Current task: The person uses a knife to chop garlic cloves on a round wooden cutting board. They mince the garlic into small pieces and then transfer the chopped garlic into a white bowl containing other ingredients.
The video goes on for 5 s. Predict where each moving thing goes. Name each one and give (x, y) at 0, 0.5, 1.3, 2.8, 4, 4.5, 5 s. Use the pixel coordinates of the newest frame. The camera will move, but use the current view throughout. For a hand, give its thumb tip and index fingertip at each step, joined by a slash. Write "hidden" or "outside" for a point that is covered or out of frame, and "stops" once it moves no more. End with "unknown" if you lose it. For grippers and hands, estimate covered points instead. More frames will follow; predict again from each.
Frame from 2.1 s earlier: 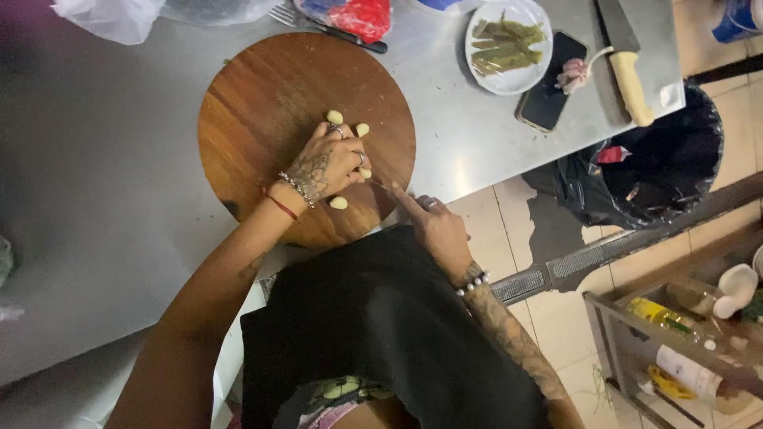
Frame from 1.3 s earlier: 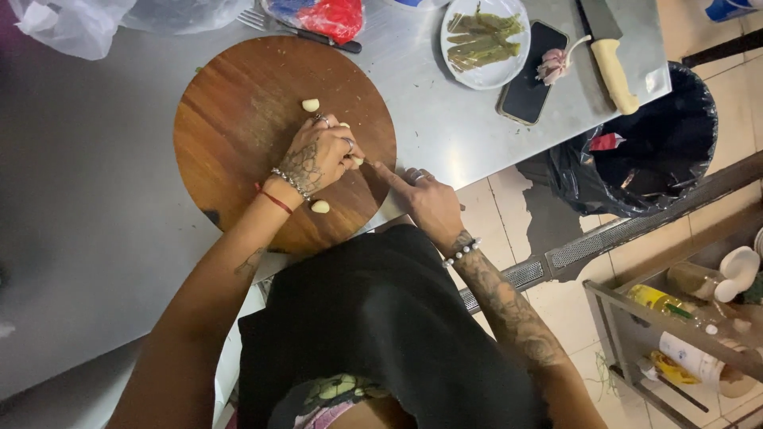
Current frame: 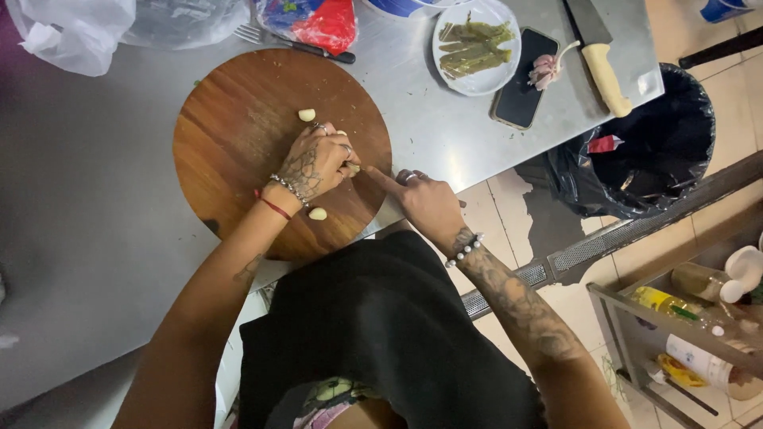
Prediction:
right hand: (406, 189)/(372, 168) (398, 194)/(370, 171) (381, 216)/(373, 176) (384, 231)/(377, 177) (416, 202)/(398, 176) (395, 201)/(388, 168) (391, 190)/(376, 162)

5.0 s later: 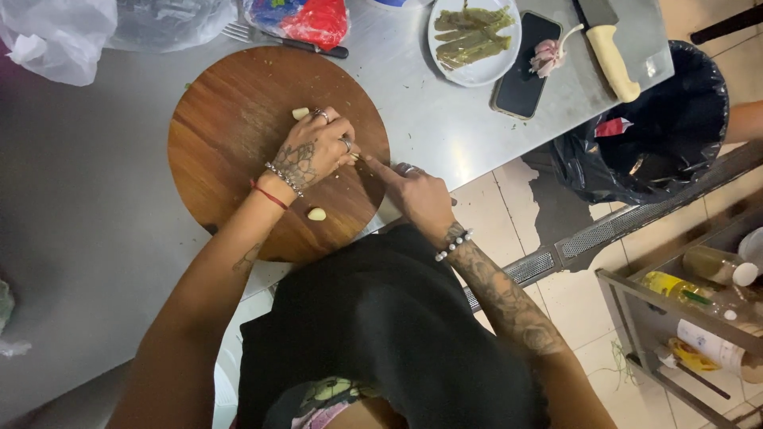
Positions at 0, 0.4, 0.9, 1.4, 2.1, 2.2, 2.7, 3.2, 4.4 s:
left hand: (350, 157)/(339, 152) (347, 156)/(341, 150) (348, 158)/(341, 151) (347, 156)/(338, 151) (351, 160)/(344, 152) (350, 161)/(343, 151) (347, 159)/(344, 152) (347, 161)/(345, 154) (359, 169)/(358, 148)
right hand: (389, 188)/(373, 161) (392, 184)/(372, 162) (397, 183)/(373, 160) (394, 184)/(372, 160) (397, 181)/(371, 159) (395, 179)/(371, 158) (396, 179)/(372, 155) (395, 177)/(372, 159) (398, 204)/(395, 165)

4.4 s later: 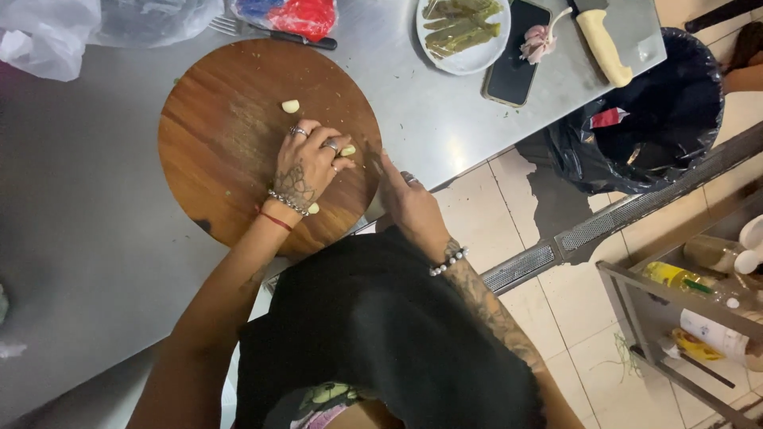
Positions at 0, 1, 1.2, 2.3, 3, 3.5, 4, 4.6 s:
small kitchen knife: (377, 163) (363, 175) (359, 165) (357, 157) (355, 157) (360, 165) stops
left hand: (351, 161)/(349, 140) (348, 152)/(344, 154) (349, 152)/(343, 153) (345, 156)/(336, 158) stops
right hand: (390, 194)/(386, 155) (368, 209)/(366, 175) (366, 199)/(363, 165) (366, 195)/(361, 162) (366, 197)/(360, 162) (372, 206)/(367, 169) stops

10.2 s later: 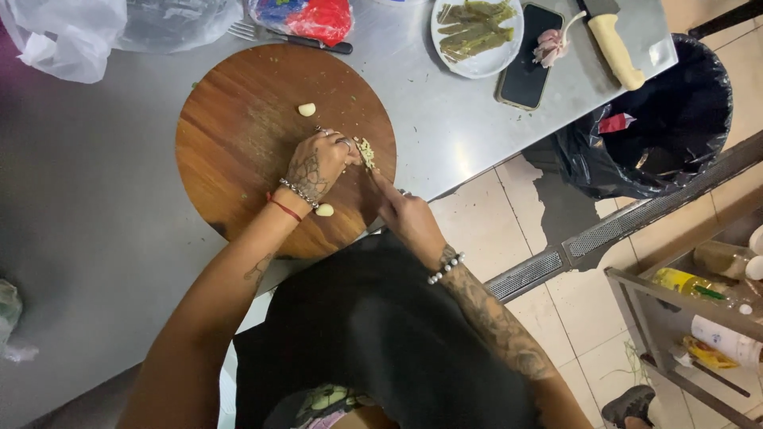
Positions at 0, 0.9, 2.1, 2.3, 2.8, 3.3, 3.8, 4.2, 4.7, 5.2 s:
small kitchen knife: (372, 170) (372, 170) (369, 170) (370, 170) (370, 168) (382, 158) (380, 171) (374, 173) stops
peeled garlic clove: (338, 135) (338, 135) (338, 135) (338, 135) (338, 135) (332, 134) (315, 125) stops
left hand: (357, 162)/(345, 157) (360, 161)/(348, 154) (355, 157)/(348, 158) (354, 158)/(346, 158) (349, 156)/(334, 158) (332, 140)/(337, 129) (358, 160)/(351, 149) (350, 166)/(347, 166) (347, 166)/(344, 161) (352, 159)/(343, 161)
right hand: (383, 208)/(375, 173) (382, 205)/(373, 169) (378, 201)/(370, 174) (381, 204)/(372, 179) (384, 203)/(374, 176) (398, 189)/(393, 170) (393, 205)/(388, 181) (389, 208)/(380, 182) (381, 201)/(372, 170) (387, 204)/(375, 176)

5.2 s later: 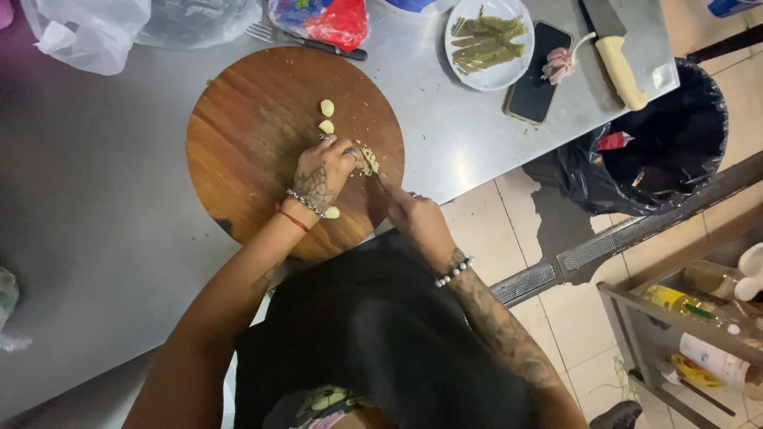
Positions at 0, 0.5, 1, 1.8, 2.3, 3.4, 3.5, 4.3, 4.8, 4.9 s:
left hand: (360, 163)/(351, 164) (359, 162)/(348, 161) (358, 162)/(345, 167) (360, 160)/(359, 156) (349, 169)/(344, 168) (348, 166)/(343, 169) (348, 165)/(345, 168) (349, 178)/(347, 159) (356, 170)/(352, 169) (356, 169)/(351, 167)

